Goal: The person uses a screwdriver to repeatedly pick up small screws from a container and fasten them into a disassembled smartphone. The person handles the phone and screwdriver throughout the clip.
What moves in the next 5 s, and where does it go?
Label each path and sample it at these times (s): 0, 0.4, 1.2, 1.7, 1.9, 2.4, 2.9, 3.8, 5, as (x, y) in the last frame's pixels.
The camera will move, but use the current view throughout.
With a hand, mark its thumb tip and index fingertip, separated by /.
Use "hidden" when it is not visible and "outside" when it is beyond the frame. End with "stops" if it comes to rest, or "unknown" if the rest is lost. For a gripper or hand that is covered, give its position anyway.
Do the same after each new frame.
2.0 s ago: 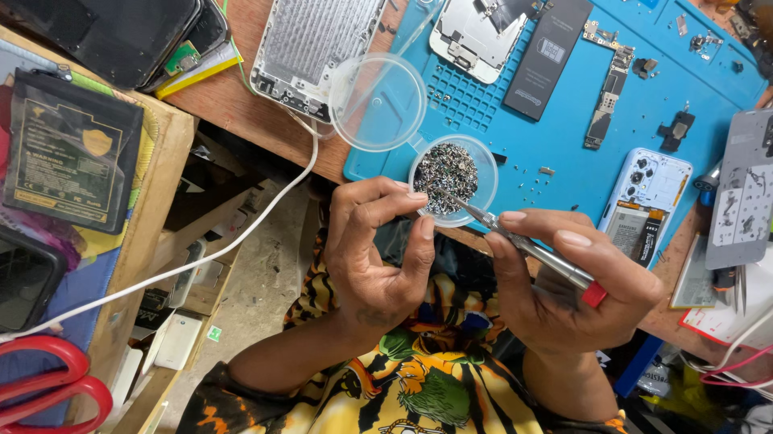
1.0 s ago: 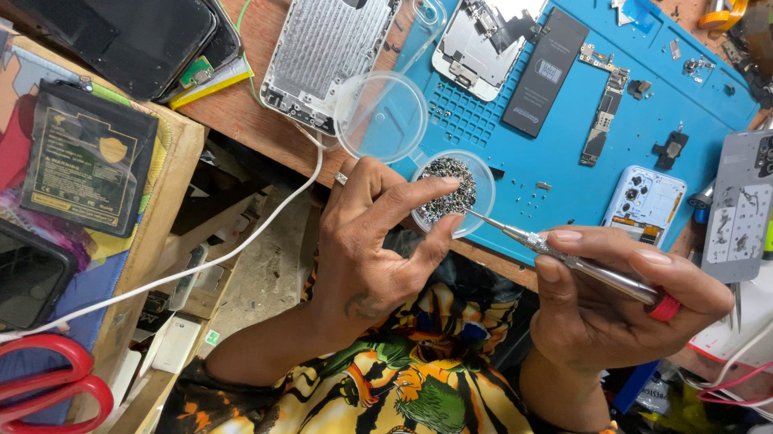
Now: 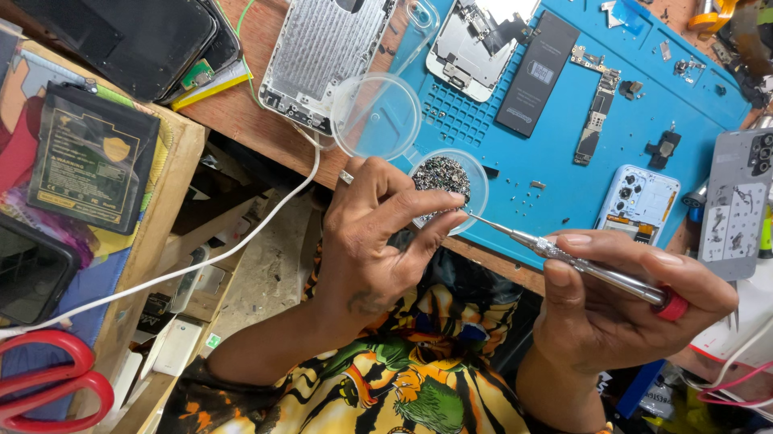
silver precision screwdriver with red cap: (585, 265) (588, 271) (627, 347) (735, 426) (729, 413) (711, 392) (707, 387) (705, 382) (722, 385)
left hand: (460, 218)/(459, 194) (460, 241)/(472, 218) (488, 306)/(505, 294) (599, 355)/(630, 309) (604, 347)/(627, 317) (587, 329)/(598, 318) (592, 328)/(596, 317) stops
right hand: (565, 260)/(650, 270) (567, 272)/(654, 264) (592, 346)/(700, 351) (713, 415)/outside (699, 391)/outside (672, 364)/(757, 393) (669, 362)/(750, 388) (667, 363)/(743, 374) (676, 359)/(755, 377)

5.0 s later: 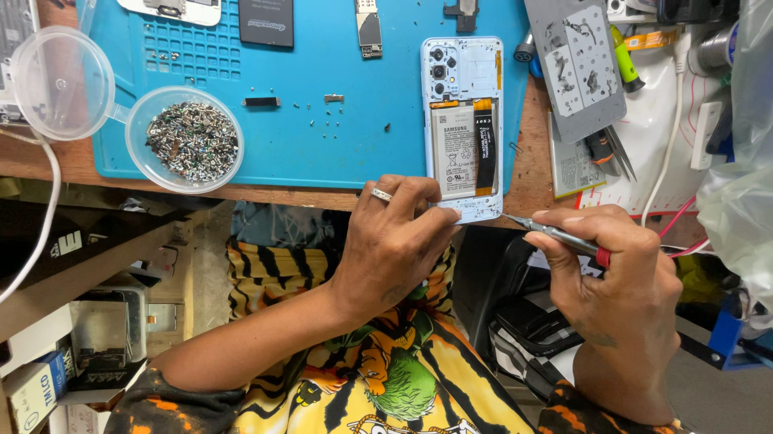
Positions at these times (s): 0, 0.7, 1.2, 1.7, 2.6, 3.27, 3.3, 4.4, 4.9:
silver precision screwdriver with red cap: (563, 237) (563, 236) (588, 252) (318, 202) (301, 169) (339, 159) (339, 158) (383, 230) (565, 253)
left hand: (459, 231)/(450, 217) (457, 229)/(450, 218) (432, 257)/(420, 252) (146, 206)/(104, 196) (172, 183)/(121, 161) (198, 174)/(159, 145) (200, 177)/(155, 141) (249, 244)/(229, 225) (378, 256)/(357, 206)
right hand: (522, 229)/(583, 216) (527, 233)/(584, 216) (544, 234)/(637, 239) (291, 193)/(356, 189) (279, 168)/(331, 145) (322, 157)/(391, 132) (321, 156)/(392, 132) (349, 228)/(441, 189) (532, 252)/(656, 232)

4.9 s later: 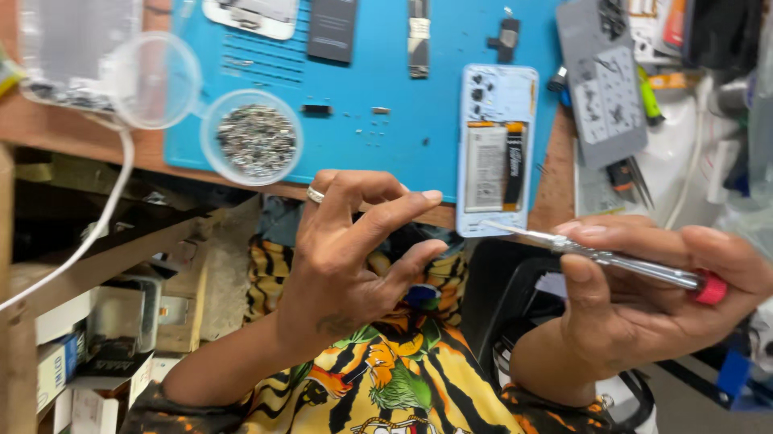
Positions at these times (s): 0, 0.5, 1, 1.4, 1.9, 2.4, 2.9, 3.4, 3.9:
silver precision screwdriver with red cap: (606, 257) (648, 269) (655, 167) (619, 128) (613, 123) (607, 104) (604, 101) (612, 97) (608, 93)
left hand: (435, 248)/(427, 201) (483, 247)/(479, 207) (473, 243)/(482, 209) (466, 235)/(474, 213) stops
right hand: (578, 254)/(690, 243) (619, 261)/(717, 266) (614, 164)/(705, 143) (590, 132)/(665, 91) (582, 119)/(653, 88) (577, 107)/(648, 69) (587, 95)/(628, 67) (583, 92)/(634, 66) (578, 88)/(633, 72)

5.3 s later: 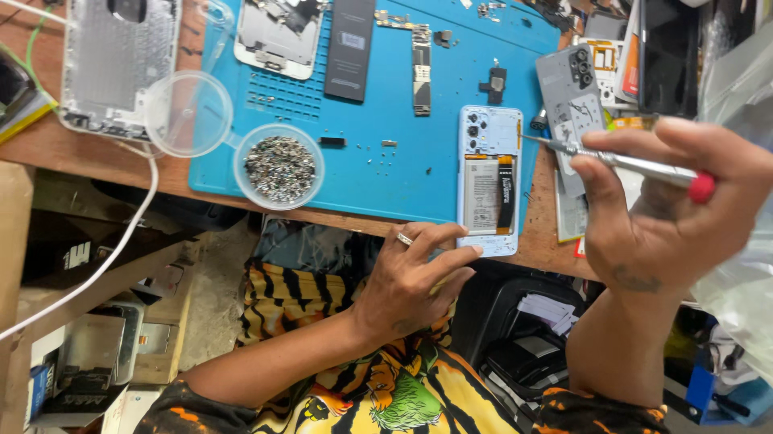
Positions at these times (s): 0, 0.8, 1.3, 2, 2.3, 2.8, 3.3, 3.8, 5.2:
silver precision screwdriver with red cap: (621, 160) (380, 203) (371, 200) (419, 176) (430, 170) (433, 169) (436, 163) (403, 179) (407, 172)
left hand: (463, 275)/(472, 253) (296, 251)/(281, 247) (293, 243)/(275, 238) (313, 190)/(296, 165) (309, 184)/(291, 170) (321, 183)/(301, 160) (298, 176)/(282, 160) (284, 169)/(268, 155) (285, 177)/(269, 155)
right hand: (578, 161)/(668, 139) (349, 198)/(395, 174) (343, 199)/(376, 169) (398, 179)/(460, 152) (412, 174)/(476, 142) (412, 175)/(476, 146) (415, 170)/(473, 141) (389, 179)/(424, 138) (391, 175)/(440, 134)

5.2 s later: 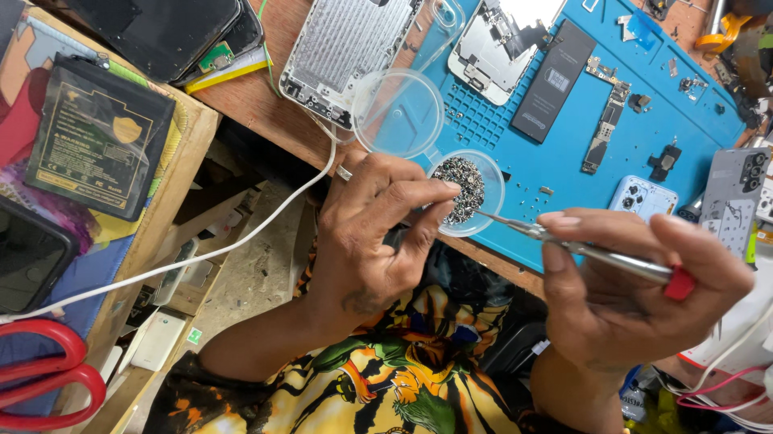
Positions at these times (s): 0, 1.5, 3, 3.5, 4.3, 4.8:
silver precision screwdriver with red cap: (587, 250) (639, 288) (724, 278) (720, 273) (724, 258) (722, 260)
left hand: (448, 208)/(449, 186) (512, 281)/(527, 265) (564, 331)/(586, 311) (559, 327)/(582, 311) stops
right hand: (558, 241)/(655, 233) (632, 287)/(720, 261) (682, 261)/outside (677, 256)/outside (683, 243)/(754, 242) (677, 240)/(756, 235)

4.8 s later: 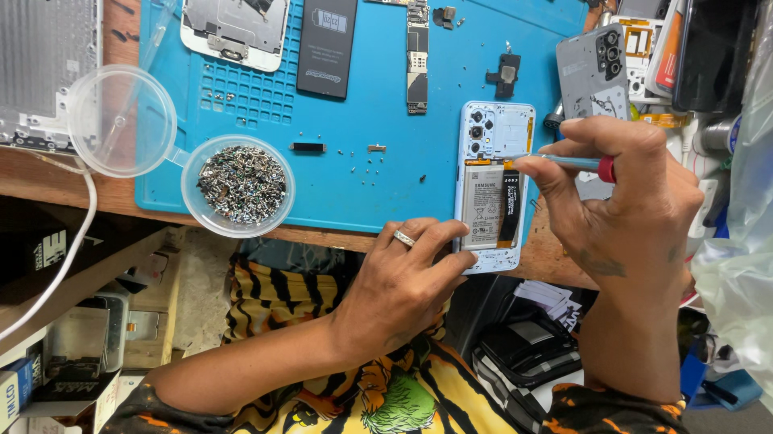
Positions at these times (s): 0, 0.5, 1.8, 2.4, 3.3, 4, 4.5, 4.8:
silver precision screwdriver with red cap: (562, 163) (565, 163) (587, 179) (562, 199) (365, 234) (415, 203) (448, 187) (450, 188)
left hand: (454, 279)/(465, 258) (453, 279)/(465, 259) (463, 295)/(467, 270) (427, 254)/(408, 221) (243, 204)/(228, 165) (283, 235)/(245, 196) (268, 223)/(239, 186) (288, 227)/(267, 197)
right hand: (519, 155)/(581, 124) (532, 155)/(593, 137) (557, 181)/(626, 134) (552, 200)/(618, 141) (352, 227)/(366, 175) (398, 202)/(451, 143) (424, 192)/(497, 135) (425, 194)/(499, 138)

